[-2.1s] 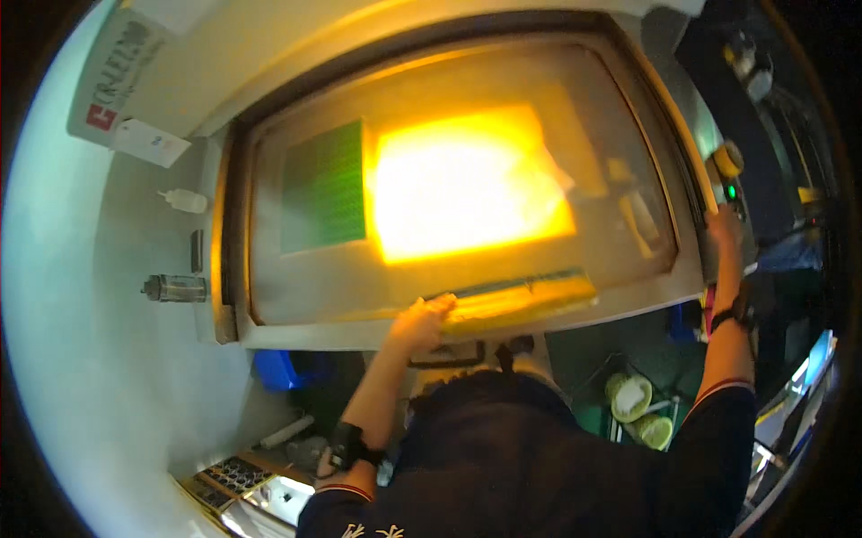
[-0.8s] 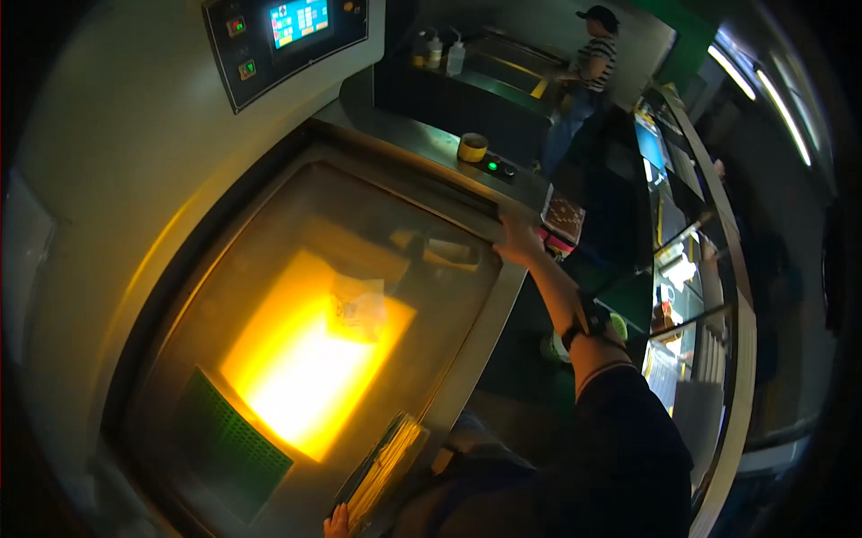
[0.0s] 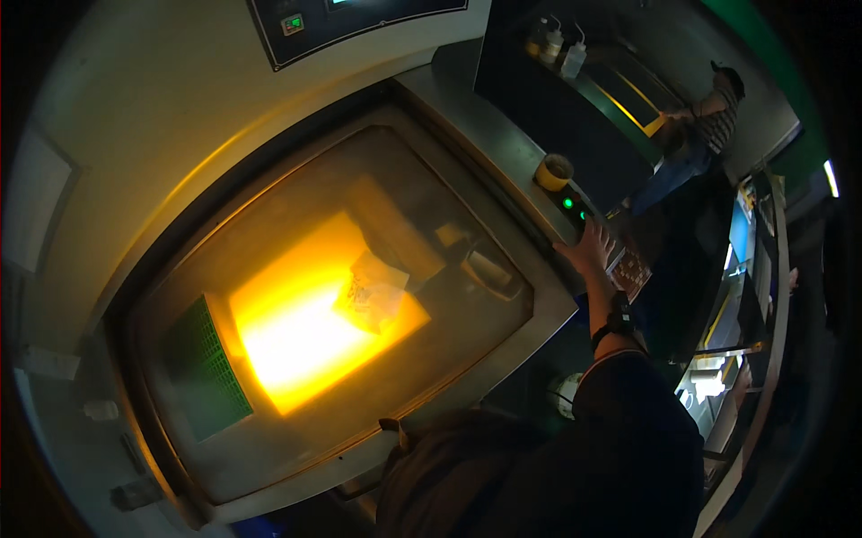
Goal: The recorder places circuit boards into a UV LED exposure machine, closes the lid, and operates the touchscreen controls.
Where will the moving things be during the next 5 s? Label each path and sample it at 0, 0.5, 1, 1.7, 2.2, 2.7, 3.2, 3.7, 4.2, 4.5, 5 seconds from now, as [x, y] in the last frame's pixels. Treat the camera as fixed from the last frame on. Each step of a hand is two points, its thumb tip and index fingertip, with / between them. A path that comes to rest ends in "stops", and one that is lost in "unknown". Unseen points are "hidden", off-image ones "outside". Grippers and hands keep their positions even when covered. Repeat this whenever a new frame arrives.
yellow tape-wrapped squeegee: [365, 420] [389, 397] hidden hidden [355, 425] stops
beige circuit board: hidden hidden hidden hidden hidden [134, 371] [134, 371] [134, 371] [211, 449] [207, 390] outside
sliding exposure frame with clear lid and handle: [330, 309] [330, 309] [296, 317] [276, 302] [265, 249] hidden hidden hidden hidden hidden hidden
sliding exposure frame with clear lid and handle: hidden hidden hidden hidden [214, 253] [197, 307] [220, 356] [185, 442] [118, 486] [131, 438] [131, 438]
left hand: [362, 506]/[354, 496] [338, 456]/[344, 449] [349, 485]/[356, 478] [306, 440]/[313, 421] [313, 485]/[317, 484] [299, 537]/[296, 537] [272, 516]/[273, 511] [243, 450]/[234, 445] [201, 446]/[196, 442] [231, 423]/[230, 413] outside/[374, 533]
right hand: [557, 247]/[589, 214] [521, 285]/[518, 248] [477, 305]/[467, 275] [424, 314]/[413, 294] [348, 301]/[334, 278] [288, 357]/[265, 334] [348, 435]/[359, 418] outside outside [265, 503]/[270, 504] outside

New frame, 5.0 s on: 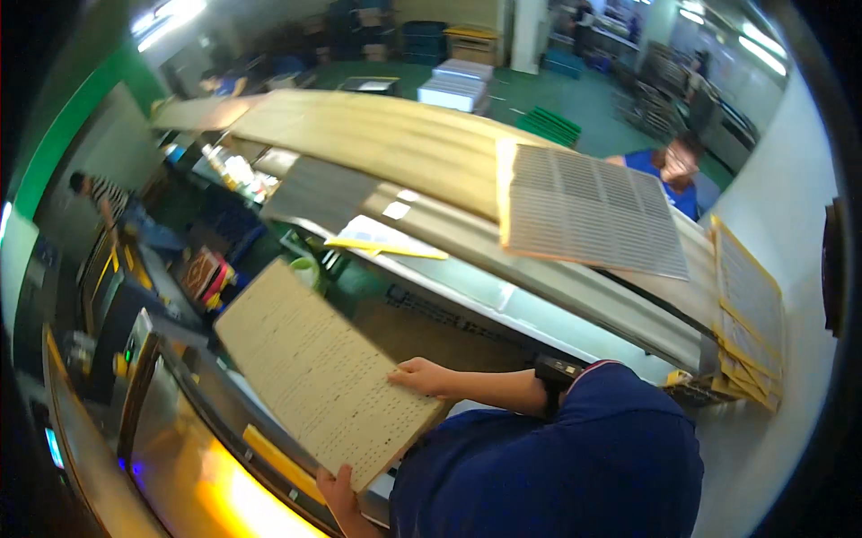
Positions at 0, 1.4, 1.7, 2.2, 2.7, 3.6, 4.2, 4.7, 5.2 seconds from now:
yellow tape-wrapped squeegee: [283, 464] hidden hidden hidden hidden hidden hidden hidden [265, 295]
gray patterned circuit board: [593, 211] outside outside outside stops
sliding exposure frame with clear lid and handle: [81, 444] [81, 444] [81, 444] hidden outside outside outside stops
left hand: [343, 468]/[329, 451] outside outside outside [325, 478]/[307, 468] [303, 535]/outside [298, 531]/outside [295, 526]/outside [289, 529]/outside
right hand: [387, 379]/[389, 387] [370, 430]/[370, 427] [288, 474]/[278, 476] unknown

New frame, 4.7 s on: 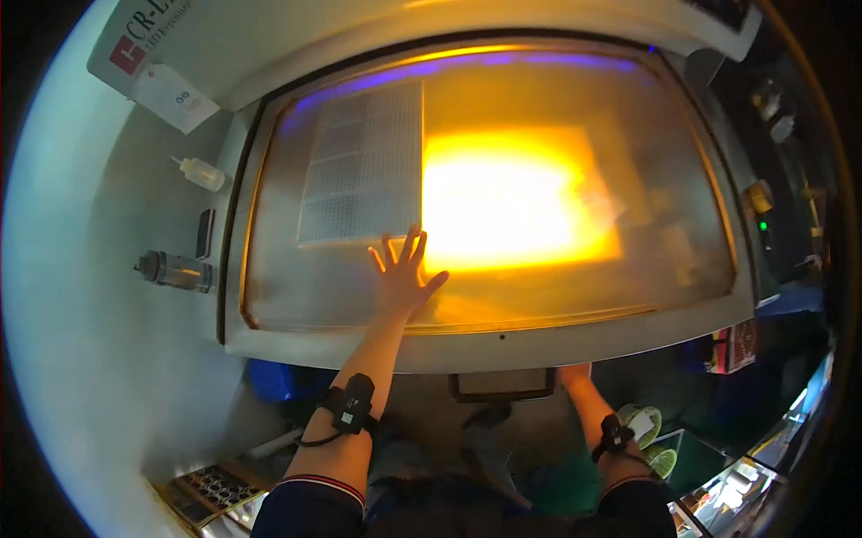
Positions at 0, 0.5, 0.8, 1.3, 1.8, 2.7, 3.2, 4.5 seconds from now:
yellow tape-wrapped squeegee: hidden [646, 439] [660, 357] [404, 319] [366, 140] [351, 181] [386, 309] [406, 169]
left hand: [444, 276]/[418, 233] [447, 266]/[420, 226] [446, 262]/[423, 225] [334, 341]/[340, 313] [298, 163]/[316, 138] [290, 206]/[306, 181] [306, 327]/[327, 293] [338, 188]/[348, 165]
right hand: [557, 348]/[559, 339] [615, 486]/[617, 484] [666, 432]/[669, 419] [484, 331]/[460, 307] [419, 139]/[397, 125] [400, 189]/[387, 165] [446, 318]/[432, 293] [465, 178]/[453, 166]

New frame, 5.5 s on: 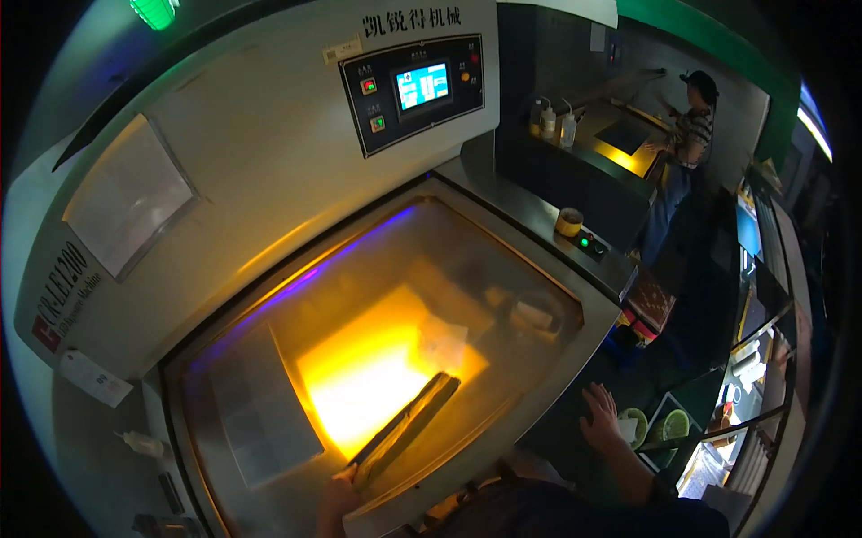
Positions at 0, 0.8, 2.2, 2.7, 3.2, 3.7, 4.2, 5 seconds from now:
yellow tape-wrapped squeegee: [404, 428] [452, 417] [454, 418] [456, 432] [354, 481] [254, 346] [378, 455] [437, 435]
left hand: [362, 493]/[355, 465] [419, 493]/[409, 462] [422, 496]/[409, 463] [432, 484]/[417, 454] [315, 518]/[310, 493] [266, 398]/[259, 390] [343, 489]/[354, 463] [416, 531]/[376, 519]
right hand: [581, 422]/[584, 392] [578, 278]/[594, 248] [581, 275]/[595, 247] [569, 277]/[577, 259] [516, 430]/[528, 402] [467, 483]/[483, 452] [428, 441]/[409, 422] [473, 408]/[461, 407]

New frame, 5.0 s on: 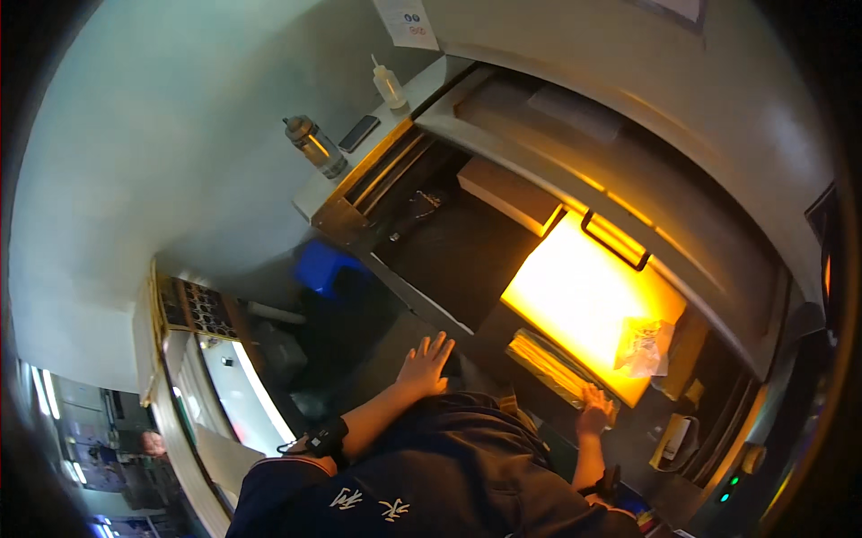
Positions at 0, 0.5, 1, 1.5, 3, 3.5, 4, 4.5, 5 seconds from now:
dark green circuit board: hidden [530, 158] [530, 158] [530, 158] [482, 379] [272, 495] [235, 484] stops
long green circuit board: hidden hidden hidden hidden [198, 489] [198, 489] [190, 485] outside [484, 354]
sliding exposure frame with clear lid and handle: hidden [586, 229] [570, 244] [518, 245] [706, 323] stops
left hand: [446, 383]/[451, 342] [410, 360]/[413, 333] [391, 310]/[403, 301] [357, 256]/[374, 224] [350, 120]/[374, 75] [432, 301]/[479, 289] [337, 482]/[354, 490] [352, 498]/[371, 496] [431, 332]/[446, 316]
right hand: [586, 400]/[585, 386] [550, 327]/[567, 304] [498, 372]/[518, 379] [476, 397]/[493, 412] [445, 418]/[444, 422] [282, 467]/[293, 461] [248, 511]/[265, 505] [270, 482]/[276, 472] [345, 434]/[364, 441]

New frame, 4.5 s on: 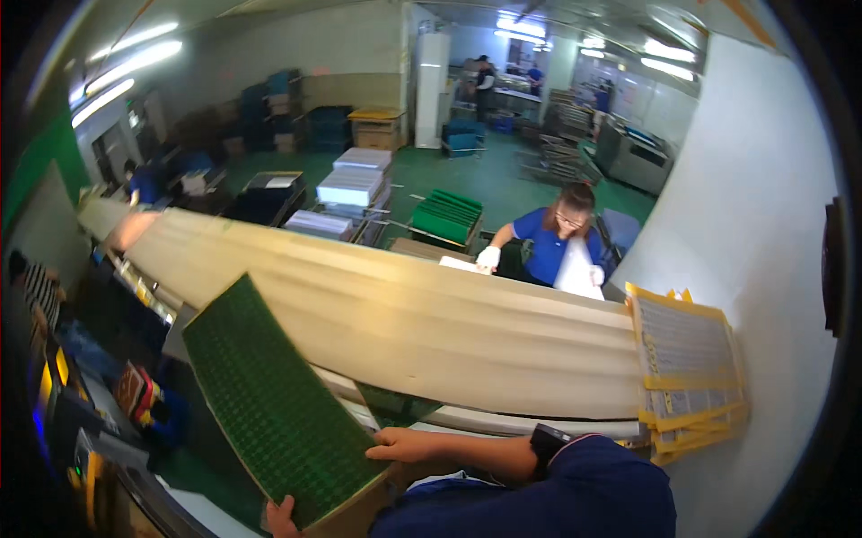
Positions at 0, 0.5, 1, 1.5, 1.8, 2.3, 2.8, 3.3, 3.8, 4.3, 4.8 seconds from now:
long green circuit board: [283, 403] outside hidden hidden hidden hidden hidden hidden hidden hidden hidden
left hand: [277, 494]/[277, 488] outside outside outside outside unknown
right hand: [366, 453]/[382, 456] outside/[324, 535] outside unknown

